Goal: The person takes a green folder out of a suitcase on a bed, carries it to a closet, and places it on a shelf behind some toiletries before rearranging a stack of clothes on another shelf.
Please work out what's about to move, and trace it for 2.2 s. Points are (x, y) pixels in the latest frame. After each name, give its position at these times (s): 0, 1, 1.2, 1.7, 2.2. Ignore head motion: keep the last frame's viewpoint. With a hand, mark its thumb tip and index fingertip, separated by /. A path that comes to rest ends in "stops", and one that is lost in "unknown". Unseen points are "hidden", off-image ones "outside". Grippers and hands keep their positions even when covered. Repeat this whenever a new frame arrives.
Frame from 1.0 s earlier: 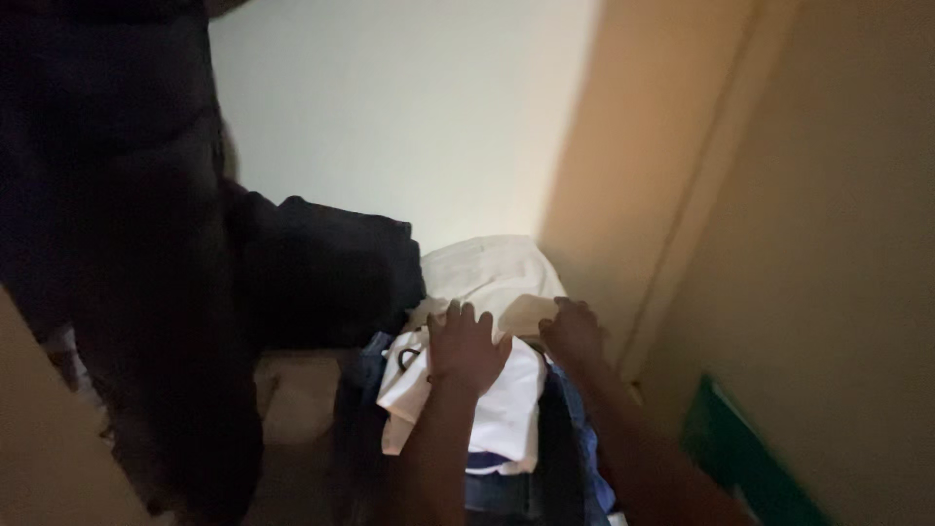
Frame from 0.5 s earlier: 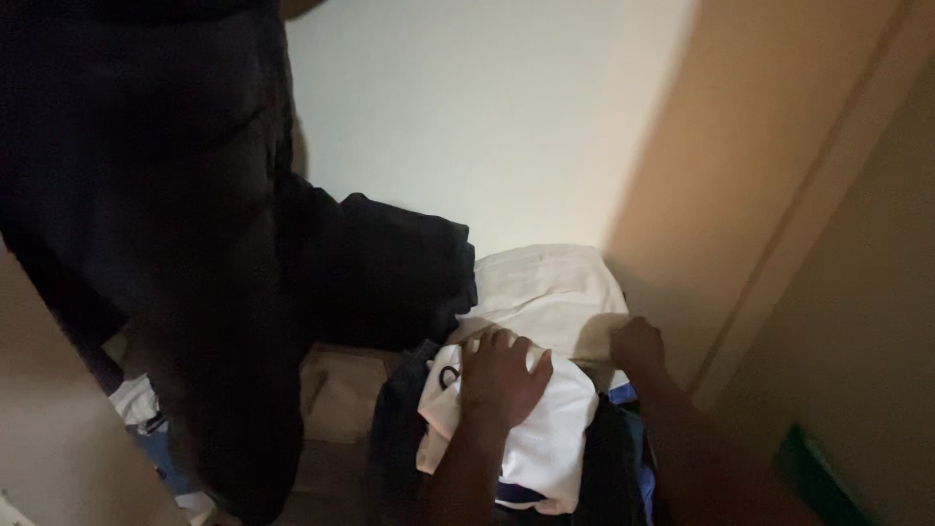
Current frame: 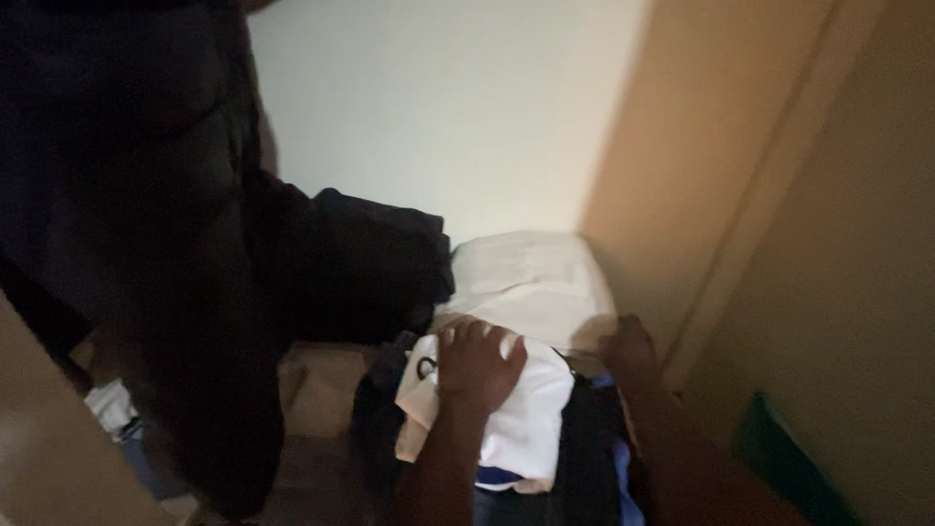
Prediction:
folded white Adidas shirt: (489, 409) (477, 407) (474, 409) (473, 432) (479, 451)
left hand: (520, 342)/(501, 330) (505, 414)/(466, 362) (502, 459)/(461, 393) outside/(459, 449) outside
right hand: (604, 336)/(614, 335) (564, 360)/(564, 386) (529, 396)/(565, 367) (505, 506)/(541, 424) outside

